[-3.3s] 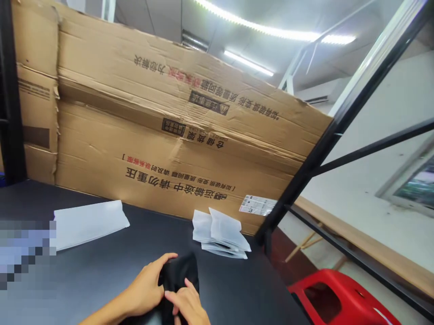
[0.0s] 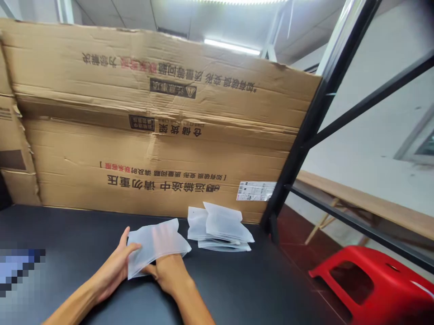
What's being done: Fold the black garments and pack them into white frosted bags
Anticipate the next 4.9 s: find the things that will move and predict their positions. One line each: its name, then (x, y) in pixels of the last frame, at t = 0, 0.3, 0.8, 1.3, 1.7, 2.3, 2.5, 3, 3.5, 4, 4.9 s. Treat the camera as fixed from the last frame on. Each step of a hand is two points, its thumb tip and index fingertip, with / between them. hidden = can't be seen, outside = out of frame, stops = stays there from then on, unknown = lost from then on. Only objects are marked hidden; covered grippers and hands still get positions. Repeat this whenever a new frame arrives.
white frosted bag: (159, 246) (159, 244) (150, 235) (260, 234) (264, 272) (271, 270) stops
black garment: hidden hidden hidden hidden hidden (207, 231) (158, 265) (176, 253) (164, 256) (154, 278) (159, 294)
white frosted bag: (225, 222) (225, 222) (225, 222) (225, 222) (225, 222) (196, 219) (154, 242) (134, 233) (124, 234) stops
left hand: (143, 240)/(130, 226) (148, 243)/(129, 226) (139, 236)/(129, 216) (144, 241)/(145, 224) (145, 245)/(149, 229) (147, 243)/(147, 221) (134, 224)/(148, 220) (118, 217)/(115, 213) (159, 262)/(167, 240) (133, 272)/(146, 258) (137, 295)/(151, 274)
right hand: (143, 263)/(153, 228) (142, 257)/(141, 252) (168, 243)/(152, 233) (279, 256)/(264, 237) (258, 254)/(247, 234) (219, 220)/(213, 223) (169, 248)/(164, 233) (183, 227)/(181, 219) (186, 230)/(176, 232) (192, 261)/(188, 256) (193, 290)/(184, 275)

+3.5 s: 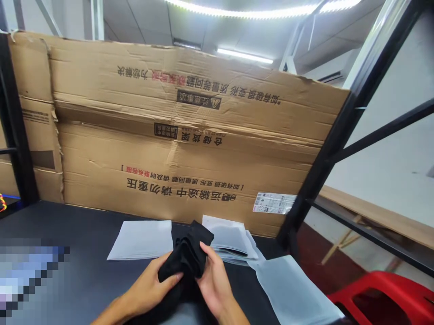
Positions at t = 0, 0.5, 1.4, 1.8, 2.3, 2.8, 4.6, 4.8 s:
black garment: (184, 266) (176, 290) (180, 307) (183, 306) (171, 310) (160, 318) outside outside
left hand: (182, 273)/(187, 250) (156, 281)/(166, 267) (162, 306)/(172, 284) (165, 261)/(169, 260) (169, 312)/(181, 281) (122, 282)/(131, 272) (126, 303)/(129, 285) (103, 324)/(92, 299)
right hand: (206, 241)/(195, 242) (212, 274)/(208, 269) (214, 307)/(204, 289) (216, 260)/(211, 258) (181, 299)/(185, 262) (180, 313)/(179, 271) outside outside/(229, 319)

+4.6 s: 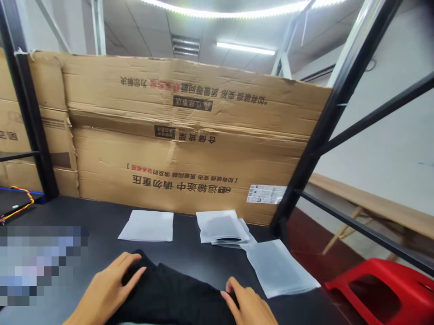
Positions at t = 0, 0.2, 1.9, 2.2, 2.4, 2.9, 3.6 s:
black garment: (171, 293) (169, 291) (187, 294) (173, 287) (171, 286) (202, 291) (211, 307)
left hand: (138, 268)/(139, 257) (121, 284)/(112, 267) (149, 306)/(175, 284) (139, 272)/(141, 270) (125, 273)/(119, 275) (167, 288)/(189, 271) unknown
right hand: (229, 287)/(228, 293) (217, 304)/(218, 280) (228, 320)/(211, 297) outside/(212, 294) unknown

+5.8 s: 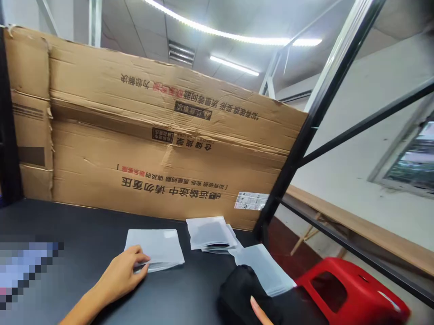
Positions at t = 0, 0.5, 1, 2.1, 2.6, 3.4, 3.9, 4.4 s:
black garment: hidden (243, 298) (142, 273) (149, 258) (153, 245) (157, 251) (156, 251) (148, 251)
white frosted bag: (155, 248) (161, 251) hidden (137, 242) (154, 219) (162, 239) (161, 239) (155, 238)

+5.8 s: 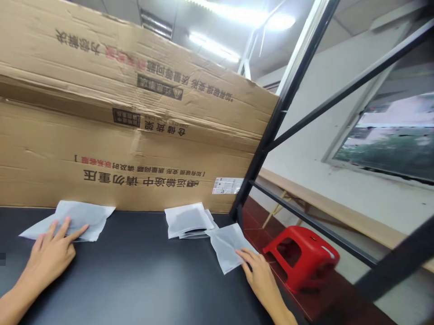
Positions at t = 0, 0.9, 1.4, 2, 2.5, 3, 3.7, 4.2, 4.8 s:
black garment: hidden (146, 253) (199, 229) (160, 281) (160, 281) (158, 272) (154, 275) (147, 269) (152, 220)
white frosted bag: (232, 246) (140, 246) (144, 231) (131, 234) (196, 204) (222, 245) stops
black garment: (76, 226) (62, 235) stops
left hand: (71, 243)/(86, 226) (129, 235)/(137, 232) (125, 230)/(131, 227) (122, 227)/(126, 219) (128, 229)/(134, 222) (154, 267)/(159, 253) (151, 268)/(150, 268) (129, 236)/(137, 230) (140, 205)/(139, 172)
right hand: (245, 263)/(238, 254) (152, 245)/(146, 239) (207, 212)/(205, 202) (152, 253)/(158, 234) (203, 220)/(213, 212) (170, 224)/(165, 225) (174, 221)/(167, 220) (177, 231)/(171, 223) (165, 178)/(159, 178)

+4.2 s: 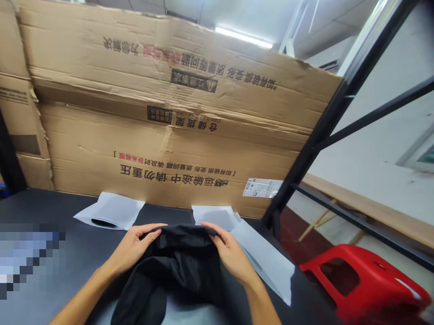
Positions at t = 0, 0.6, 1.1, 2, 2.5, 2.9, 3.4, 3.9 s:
black garment: (178, 266) (187, 218) (178, 211) (178, 270) (174, 267) (175, 284) (171, 272) (171, 283)
left hand: (161, 230)/(167, 226) (174, 201)/(173, 167) (149, 184)/(165, 170) (161, 263)/(165, 237) outside/(166, 315) (158, 280)/(163, 273) (86, 318)/(124, 282) (115, 284)/(133, 275)
right hand: (209, 232)/(201, 223) (202, 174)/(194, 175) (213, 187)/(202, 178) (196, 299)/(197, 258) outside/(202, 302) (231, 282)/(223, 276) outside/(185, 300) (201, 317)/(189, 301)

